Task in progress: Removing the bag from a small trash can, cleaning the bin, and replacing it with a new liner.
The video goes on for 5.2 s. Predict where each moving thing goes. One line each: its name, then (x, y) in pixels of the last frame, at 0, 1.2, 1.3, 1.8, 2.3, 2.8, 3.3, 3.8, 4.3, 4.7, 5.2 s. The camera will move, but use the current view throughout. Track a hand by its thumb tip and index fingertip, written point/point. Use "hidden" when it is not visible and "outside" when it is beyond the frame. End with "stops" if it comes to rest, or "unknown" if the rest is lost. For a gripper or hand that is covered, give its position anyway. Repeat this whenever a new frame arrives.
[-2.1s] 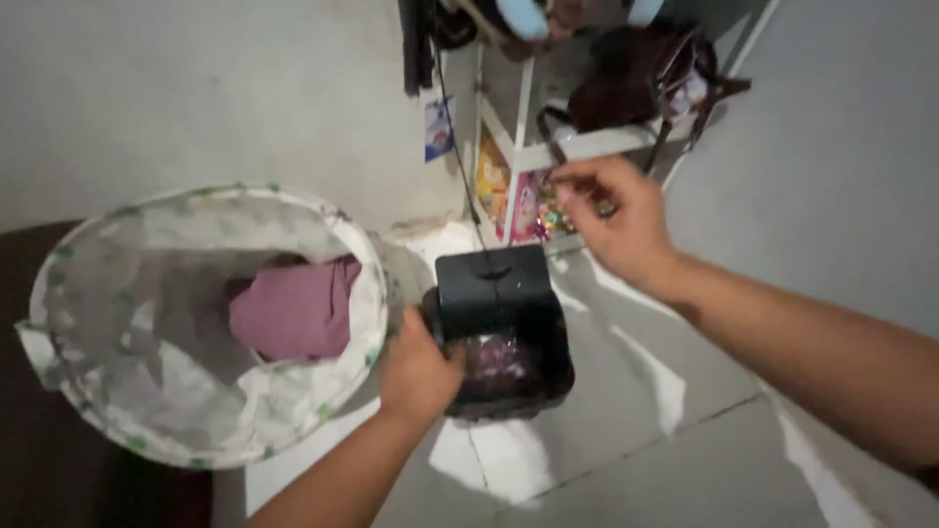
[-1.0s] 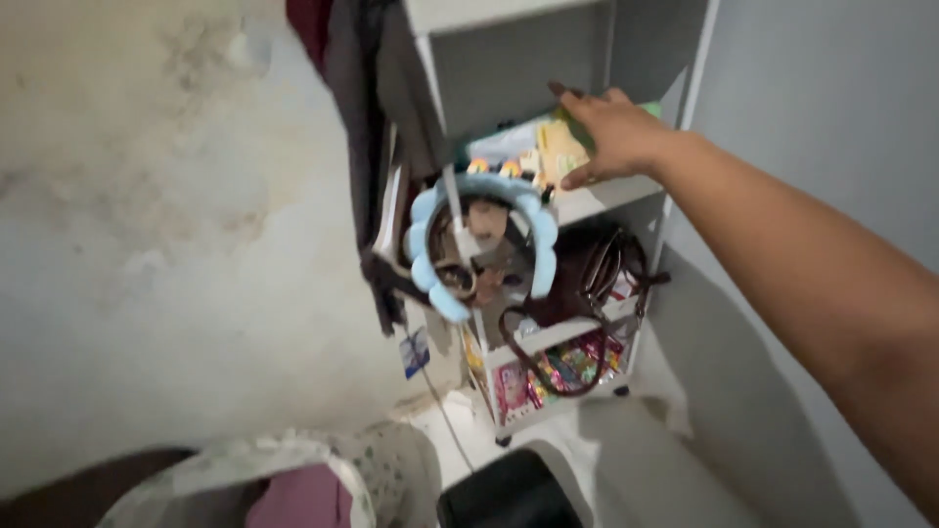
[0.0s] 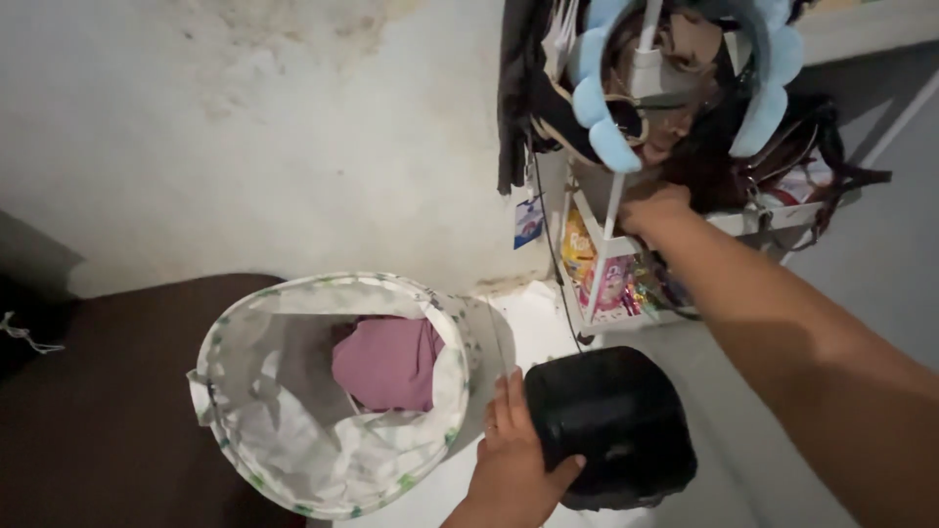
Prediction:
black trash can body: (609, 447) outside outside outside (581, 377) (596, 389) outside outside outside outside outside
black lid frame: (605, 433) (684, 491) (679, 486) (583, 464) (568, 419) (566, 404) (645, 442) (641, 448) (661, 475) (682, 449) (842, 377)
black swing flap: (616, 418) (717, 491) (713, 485) (617, 469) (595, 422) (576, 394) (669, 446) (668, 440) (676, 465) (756, 466) (826, 322)
clear packet of black liners: hidden (863, 438) (811, 522) (688, 498) stops
white paper scrap: hidden (591, 330) (591, 330) (591, 330) (566, 291) (585, 309) (639, 398) (657, 432) (650, 438) (644, 444) (637, 451)
brown leather handbag: (756, 158) (810, 159) stops
left hand: (580, 470)/(511, 374) (641, 512)/(577, 381) (641, 519)/(578, 375) outside/(531, 435) (590, 511)/(529, 395) (572, 464)/(494, 369) (614, 498)/(538, 370) outside/(545, 374) outside/(562, 390) outside/(554, 421) (538, 456)/(538, 418)
right hand: (634, 200)/(644, 187) (895, 388)/(866, 365) (830, 459)/(815, 445) (641, 362)/(619, 350) (581, 297)/(586, 296) (609, 312)/(605, 301) (646, 381)/(629, 337) (689, 476)/(607, 371) (673, 457)/(639, 396) (746, 437)/(741, 361) (804, 354)/(832, 314)

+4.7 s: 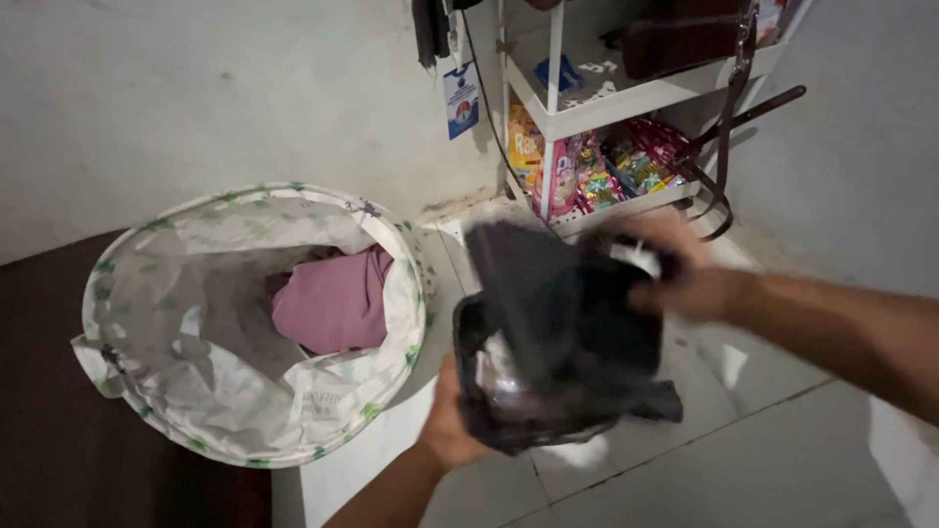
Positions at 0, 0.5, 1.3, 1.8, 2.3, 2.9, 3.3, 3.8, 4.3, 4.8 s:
black trash can body: (540, 378) (561, 382) (535, 389) (532, 394) (507, 348) (500, 334) (520, 397) stops
black lid frame: (565, 315) (710, 236) (682, 300) (682, 300) (681, 308) (681, 314) (651, 212) (395, 313) (369, 263) (381, 268)
black swing flap: (609, 301) (681, 179) (702, 292) (702, 292) (702, 292) (702, 302) (739, 305) stops
black trash bag with rubbish: (528, 389) (564, 379) (537, 393) (531, 405) (509, 347) (507, 333) (577, 374) stops
crumpled white wipe: hidden hidden hidden hidden (533, 298) (688, 357) (703, 250) (497, 268) (439, 348) (445, 361)
left hand: (519, 442)/(475, 336) (471, 375)/(469, 343) (468, 355)/(458, 360) (470, 358)/(459, 357) (443, 350)/(430, 342) (444, 350)/(418, 360) (503, 359)/(455, 352) (285, 298)/(345, 273) (241, 307)/(318, 264) (246, 299)/(316, 254)
right hand: (627, 299)/(615, 231) (682, 226)/(704, 187) (514, 398)/(492, 395) (494, 375)/(487, 366) (545, 292)/(544, 284) (688, 372)/(700, 364) (684, 276)/(684, 263) (539, 324)/(486, 243) (495, 358)/(448, 340) (498, 361)/(452, 347)

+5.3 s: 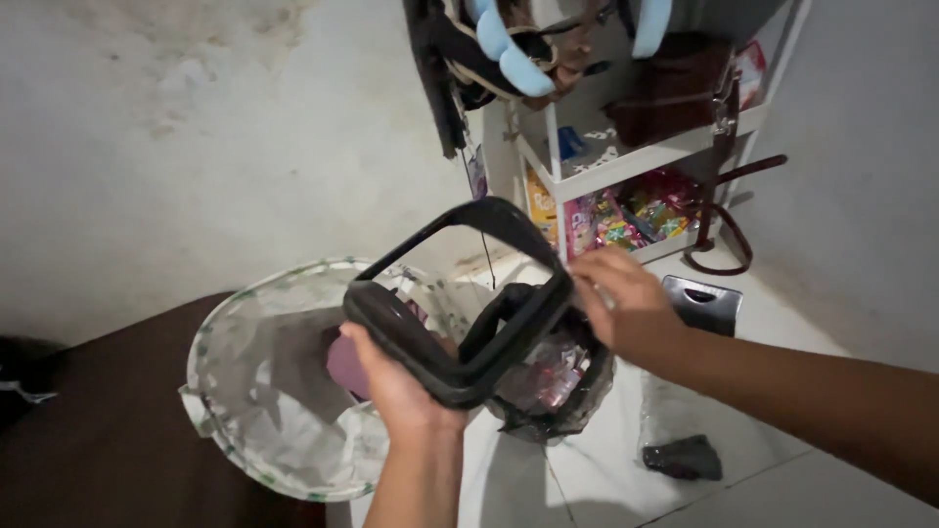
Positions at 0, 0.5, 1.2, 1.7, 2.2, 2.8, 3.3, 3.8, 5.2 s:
black lid frame: (459, 304) (461, 306) (485, 329) (458, 327) (516, 357) (485, 331) (606, 366) (547, 378) (563, 385)
crumpled white wipe: (575, 282) (569, 295) (496, 370) (503, 415) (499, 324) (529, 266) (552, 220) (528, 318) (545, 323)
left hand: (342, 327)/(394, 300) (356, 334)/(402, 292) (443, 352)/(508, 364) (400, 341)/(471, 354) (491, 348)/(521, 375) (427, 349)/(486, 373) (584, 356)/(567, 389) (486, 312)/(498, 345) (497, 305)/(495, 359)
right hand: (579, 285)/(572, 271) (579, 302)/(572, 293) (522, 376)/(494, 361) (509, 408)/(496, 398) (497, 313)/(500, 302) (517, 419)/(507, 410) (557, 224)/(556, 210) (554, 309)/(530, 304) (558, 330)/(542, 322)

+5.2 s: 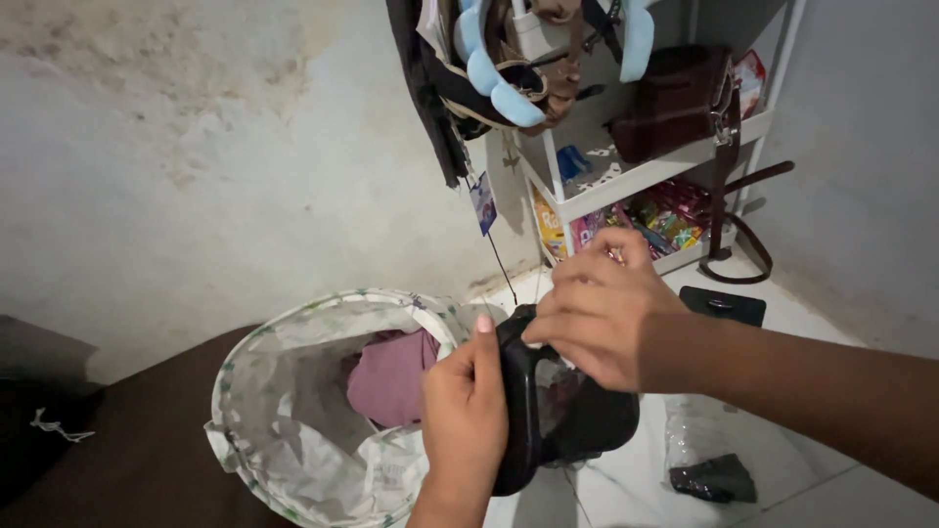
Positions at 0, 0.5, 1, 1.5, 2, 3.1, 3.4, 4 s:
black lid frame: (560, 399) (558, 398) (520, 349) (524, 359) (528, 364) (494, 365) (445, 343) (422, 386)
crumpled white wipe: (534, 340) (542, 332) (557, 262) (544, 291) (530, 291) (543, 275) (568, 343) (581, 302)
left hand: (489, 325)/(493, 377) (472, 331)/(485, 386) (410, 323)/(441, 377) (441, 333)/(453, 384) (456, 328)/(464, 373) (366, 350)/(395, 388) (324, 359)/(356, 386) (329, 364)/(347, 379)
right hand: (548, 347)/(530, 340) (551, 328)/(547, 320) (564, 278)/(561, 256) (559, 302)/(547, 294) (549, 302)/(527, 286) (567, 286)/(553, 277) (585, 321)/(571, 320) (596, 291)/(572, 289)

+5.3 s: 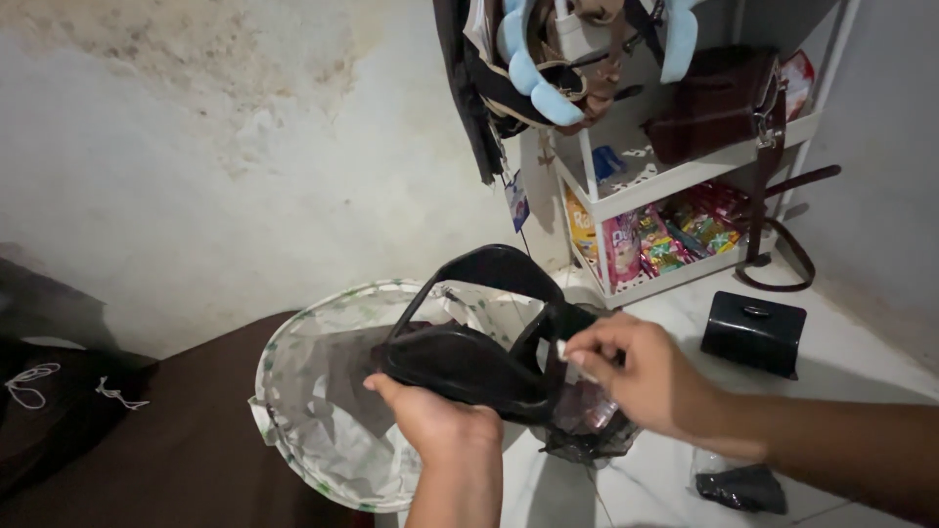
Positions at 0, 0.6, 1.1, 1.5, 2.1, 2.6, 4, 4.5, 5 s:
black lid frame: (477, 337) (451, 336) (462, 349) (399, 322) (430, 347) (423, 341) outside (606, 520) (578, 517)
black trash bag with rubbish: (587, 408) (587, 408) (587, 408) (587, 408) (587, 408) (587, 408) (587, 408) (587, 408) (574, 376)
crumpled white wipe: (565, 351) (534, 350) (517, 376) (586, 306) (548, 353) (566, 273) hidden hidden hidden
left hand: (369, 376)/(415, 330) (370, 373)/(422, 312) (388, 340)/(440, 305) (291, 345)/(341, 324) (365, 364)/(398, 329) (371, 360)/(402, 322) (614, 498)/(607, 524) (576, 479)/(549, 484) (527, 416)/(540, 430)
right hand: (577, 360)/(569, 352) (560, 364)/(542, 353) (562, 392)/(525, 381) (600, 324)/(581, 320) (567, 371)/(549, 363) (580, 298)/(575, 281) (645, 320)/(642, 320) (710, 384)/(717, 383) (628, 326)/(629, 322)

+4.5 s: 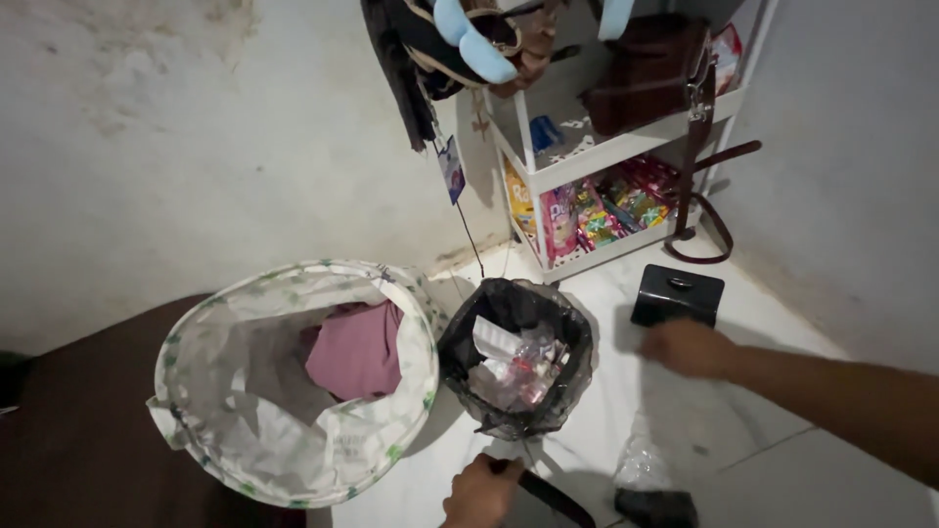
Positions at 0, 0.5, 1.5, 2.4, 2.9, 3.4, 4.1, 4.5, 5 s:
black lid frame: (546, 502) (515, 507) (515, 507) (515, 507) (515, 507) (515, 507) hidden hidden hidden
black trash bag with rubbish: (516, 358) (513, 358) (475, 338) (536, 213) hidden hidden hidden hidden hidden
left hand: (520, 460)/(495, 467) (471, 401)/(484, 414) (404, 348)/(412, 348) (213, 266)/(244, 254) (510, 281)/(509, 297) (613, 436)/(543, 322) (571, 365)/(580, 289) (530, 477)/(555, 361) (636, 454)/(620, 412)
right hand: (644, 359)/(650, 358) (568, 306)/(569, 303) (589, 204)/(580, 206) (668, 39)/(641, 47) (631, 396)/(624, 372) (496, 332)/(480, 335) (547, 460)/(487, 388) (562, 379)/(520, 343) (514, 377)/(507, 347)

